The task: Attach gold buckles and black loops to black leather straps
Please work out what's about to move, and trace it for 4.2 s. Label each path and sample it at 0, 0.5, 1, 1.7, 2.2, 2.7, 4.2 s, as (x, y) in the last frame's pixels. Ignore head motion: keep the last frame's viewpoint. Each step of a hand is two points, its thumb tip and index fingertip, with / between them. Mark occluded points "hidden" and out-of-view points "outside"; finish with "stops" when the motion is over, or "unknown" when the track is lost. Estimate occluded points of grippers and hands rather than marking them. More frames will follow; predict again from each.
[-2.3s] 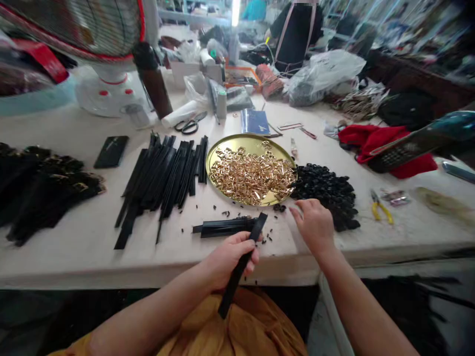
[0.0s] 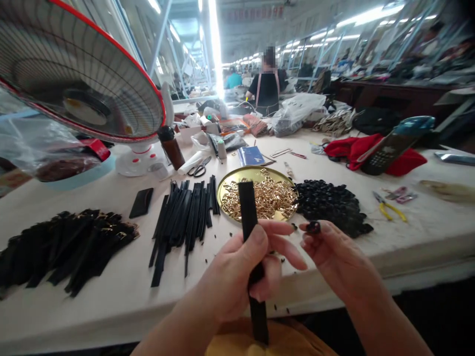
black leather strap: (253, 261) (272, 303) (265, 317) outside outside (261, 340) (278, 277)
small black loop: (313, 227) (292, 247) (293, 259) (308, 297) (300, 308) (291, 295) (283, 276)
left hand: (265, 232)/(297, 241) (285, 273)/(303, 289) (278, 282)/(299, 294) (290, 323)/(325, 344) (282, 336)/(317, 354) (273, 314)/(283, 308) (278, 276)/(278, 294)
right hand: (321, 226)/(316, 226) (296, 248)/(290, 241) (297, 258)/(292, 254) (314, 297)/(304, 286) (308, 307)/(298, 297) (295, 295)/(291, 284) (282, 275)/(282, 275)

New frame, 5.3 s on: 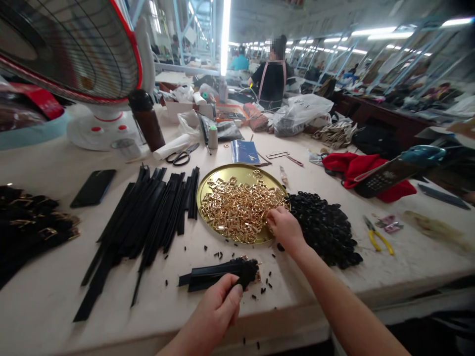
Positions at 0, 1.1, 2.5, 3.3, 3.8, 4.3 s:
black leather strap: (239, 283) outside (242, 333) (240, 351) (244, 342) (239, 339)
gold buckle: hidden (254, 327) (257, 345) (257, 329) (249, 336) (247, 327)
left hand: (245, 285)/(244, 297) (255, 328)/(255, 329) (255, 343)/(255, 337) outside (250, 351)/outside (249, 344)/(245, 355)
right hand: (270, 216)/(268, 218) (259, 332)/(256, 340) outside/(250, 328) (263, 335)/(267, 327) (261, 330)/(261, 346) (259, 331)/(261, 341)

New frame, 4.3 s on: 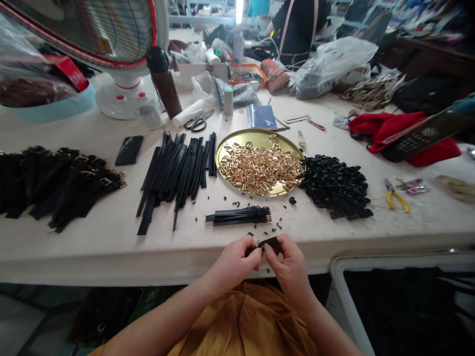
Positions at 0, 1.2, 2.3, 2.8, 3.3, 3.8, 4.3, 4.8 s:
black leather strap: (252, 250) (256, 252) (258, 246) (262, 224) (262, 234) (249, 236) (253, 238) (255, 236)
small black loop: (292, 200) (292, 200) (292, 200) (292, 200) (287, 202) (270, 229) (265, 235) (265, 237)
left hand: (260, 252)/(257, 259) (265, 253)/(263, 262) (269, 246)/(262, 250) (267, 226)/(268, 231) (266, 235)/(265, 241) (256, 238)/(257, 241) (259, 241)/(263, 244) (258, 238)/(256, 231)
right hand: (268, 247)/(269, 253) (272, 245)/(272, 253) (274, 240)/(272, 244) (292, 205)/(290, 206) (290, 204)/(289, 204) (273, 228)/(271, 232) (267, 232)/(265, 231) (279, 228)/(267, 235)

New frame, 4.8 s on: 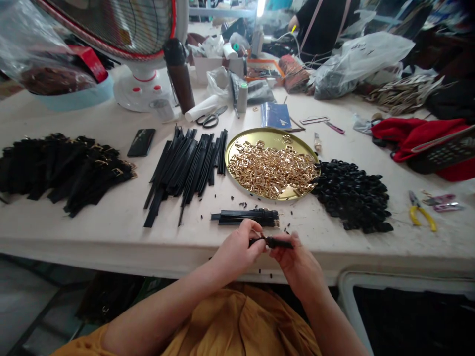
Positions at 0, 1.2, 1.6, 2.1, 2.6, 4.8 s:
black leather strap: (261, 240) (251, 267) (253, 264) (257, 267) (259, 282) hidden
gold buckle: hidden (280, 257) (282, 264) (281, 275) (281, 285) hidden
small black loop: (271, 242) (264, 263) (262, 264) hidden hidden hidden
bundle of buckled black straps: (246, 218) (246, 218) (246, 218) (246, 218) (246, 218) (155, 179)
left hand: (264, 243)/(262, 235) (256, 277)/(258, 270) (256, 271)/(261, 268) (259, 273)/(265, 269) (261, 281)/(262, 282) (133, 184)/(136, 169)
right hand: (288, 236)/(274, 241) (271, 256)/(273, 246) (265, 261)/(269, 258) (265, 268)/(264, 267) (264, 280)/(263, 282) unknown

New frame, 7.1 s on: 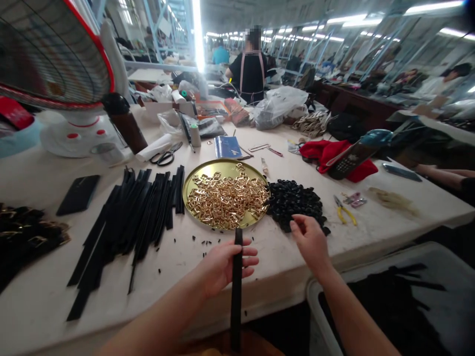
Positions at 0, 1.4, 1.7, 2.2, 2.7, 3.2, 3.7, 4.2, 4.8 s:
black leather strap: (237, 287) (234, 241) (243, 285) (268, 355) (253, 286) (241, 262) (240, 267) (256, 283) (274, 332)
small black loop: (292, 220) (242, 236) (255, 279) (278, 352) (279, 269) (318, 227) hidden hidden hidden
small black loop: hidden hidden hidden hidden hidden hidden (319, 209) (273, 286) (287, 324)
left hand: (245, 248)/(250, 242) (235, 245)/(241, 255) (242, 293)/(243, 306) outside (259, 289)/(255, 302) (250, 259)/(244, 273) (249, 266)/(247, 275) (263, 287)/(261, 297) (288, 335)/(287, 342)
right hand: (291, 223)/(291, 218) (247, 234)/(248, 229) (259, 285)/(253, 268) outside/(270, 335) (281, 270)/(275, 263) (314, 224)/(310, 221) (317, 212)/(313, 208) (282, 283)/(275, 278) (295, 328)/(285, 303)

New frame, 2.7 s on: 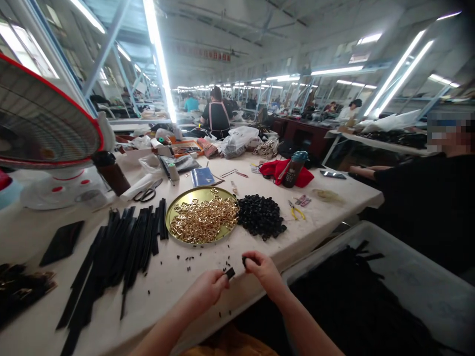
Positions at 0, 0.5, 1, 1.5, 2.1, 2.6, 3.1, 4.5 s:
black leather strap: (226, 277) (217, 264) (216, 266) (223, 269) (239, 300) (231, 290) (196, 267) (201, 280)
small black loop: (245, 261) (274, 227) hidden hidden hidden hidden hidden hidden
small black loop: hidden hidden (272, 213) (234, 266) (246, 291) hidden hidden hidden
gold buckle: hidden hidden hidden hidden hidden hidden (219, 229) (220, 266)
left hand: (230, 277)/(229, 290) (222, 258)/(222, 274) (221, 264)/(222, 272) (227, 269)/(228, 279) (247, 298)/(250, 307) (234, 300)/(234, 282) (199, 263)/(202, 270) (212, 274)/(214, 280)
right hand: (245, 261)/(242, 258) (270, 225)/(269, 224) (270, 215)/(269, 213) (238, 262)/(236, 262) (249, 290)/(246, 279) (235, 292)/(230, 293) (220, 227)/(221, 227) (217, 268)/(219, 263)

